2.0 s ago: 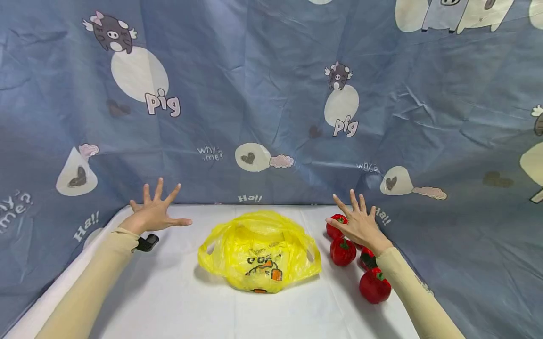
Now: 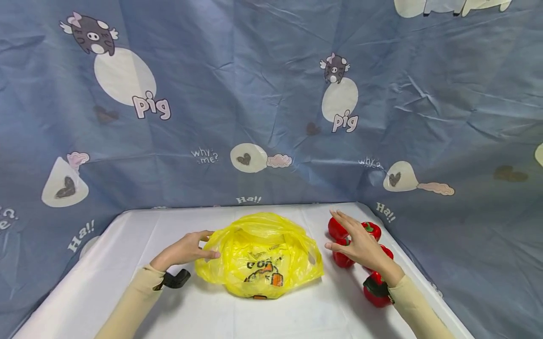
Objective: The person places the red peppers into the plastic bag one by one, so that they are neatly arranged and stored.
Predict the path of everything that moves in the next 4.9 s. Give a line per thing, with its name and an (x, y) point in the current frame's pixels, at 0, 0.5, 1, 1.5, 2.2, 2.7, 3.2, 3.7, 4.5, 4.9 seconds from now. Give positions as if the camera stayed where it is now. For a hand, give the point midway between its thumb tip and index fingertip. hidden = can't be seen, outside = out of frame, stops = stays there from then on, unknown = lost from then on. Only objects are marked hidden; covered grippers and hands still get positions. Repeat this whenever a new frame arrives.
red bell pepper: (377, 291) (377, 291) (377, 291) (377, 291) (377, 291) (377, 291) (380, 289) (379, 287) (369, 265) (347, 250)
right hand: (323, 229) (320, 247) (324, 272) (371, 270) (395, 277) (382, 288) (380, 291) (379, 289) (369, 268) (350, 252)

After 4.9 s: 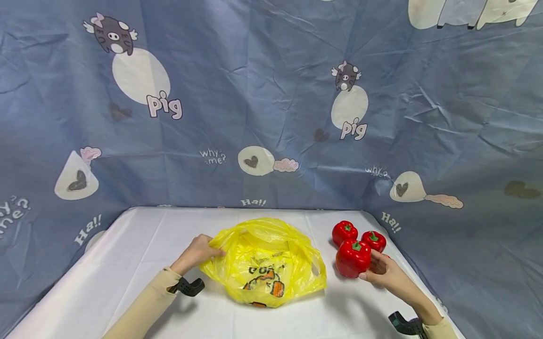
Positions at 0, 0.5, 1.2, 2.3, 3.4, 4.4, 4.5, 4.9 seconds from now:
red bell pepper: (353, 258) (335, 240) (296, 227) (248, 243) stops
right hand: (354, 261) (336, 244) (294, 230) (245, 247) (249, 249) (267, 234) (270, 233) (292, 239)

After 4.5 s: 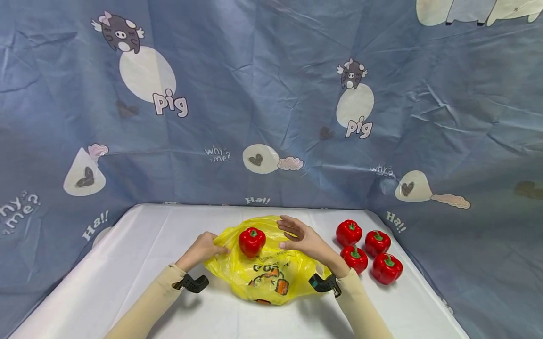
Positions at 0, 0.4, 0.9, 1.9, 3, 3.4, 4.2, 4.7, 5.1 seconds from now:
red bell pepper: (387, 268) (387, 268) (387, 268) (387, 268) (387, 268) (388, 268) (392, 262) (381, 251) (361, 246)
right hand: (274, 231) (296, 237) (342, 239) (399, 249) (385, 260) (382, 267) (389, 260) (376, 250) (358, 244)

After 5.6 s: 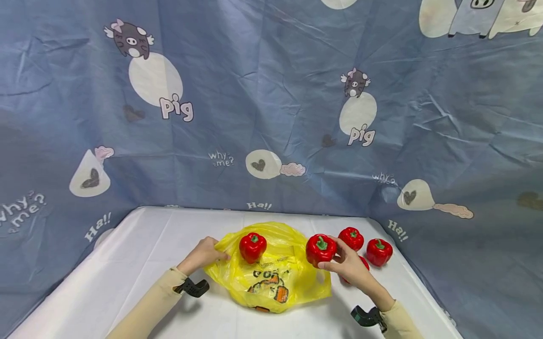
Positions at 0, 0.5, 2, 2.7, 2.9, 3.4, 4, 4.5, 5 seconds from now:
red bell pepper: (322, 250) (278, 261) (244, 275) stops
right hand: (316, 250) (274, 259) (245, 276) (287, 263) (302, 258) (348, 241) (374, 245) (359, 260) (351, 266)

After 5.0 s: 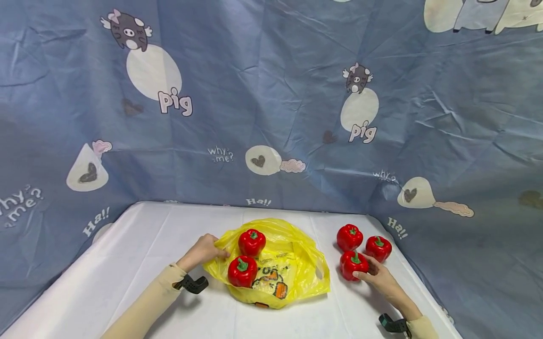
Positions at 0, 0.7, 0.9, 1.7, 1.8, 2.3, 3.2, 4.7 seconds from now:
red bell pepper: (354, 266) (352, 266) (351, 261) (312, 244) (305, 243) (282, 242) (278, 246) (277, 247)
right hand: (350, 263) (352, 262) (351, 257) (311, 242) (304, 241) (281, 240) (277, 242) (335, 237)

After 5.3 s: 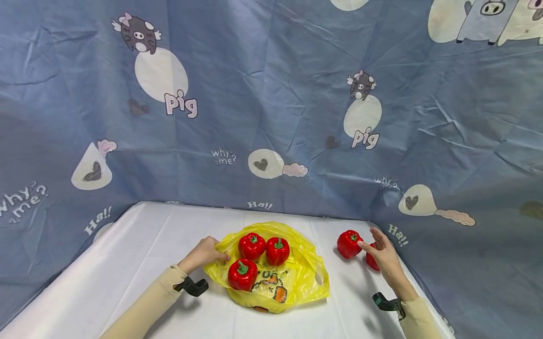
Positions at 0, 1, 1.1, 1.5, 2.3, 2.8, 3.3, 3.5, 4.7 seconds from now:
red bell pepper: (350, 244) (349, 243) (349, 243) (349, 243) (347, 242) (332, 239) (304, 249) (290, 257) (271, 278)
right hand: (361, 235) (347, 240) (347, 243) (348, 243) (344, 242) (329, 240) (300, 249) (287, 257) (267, 277)

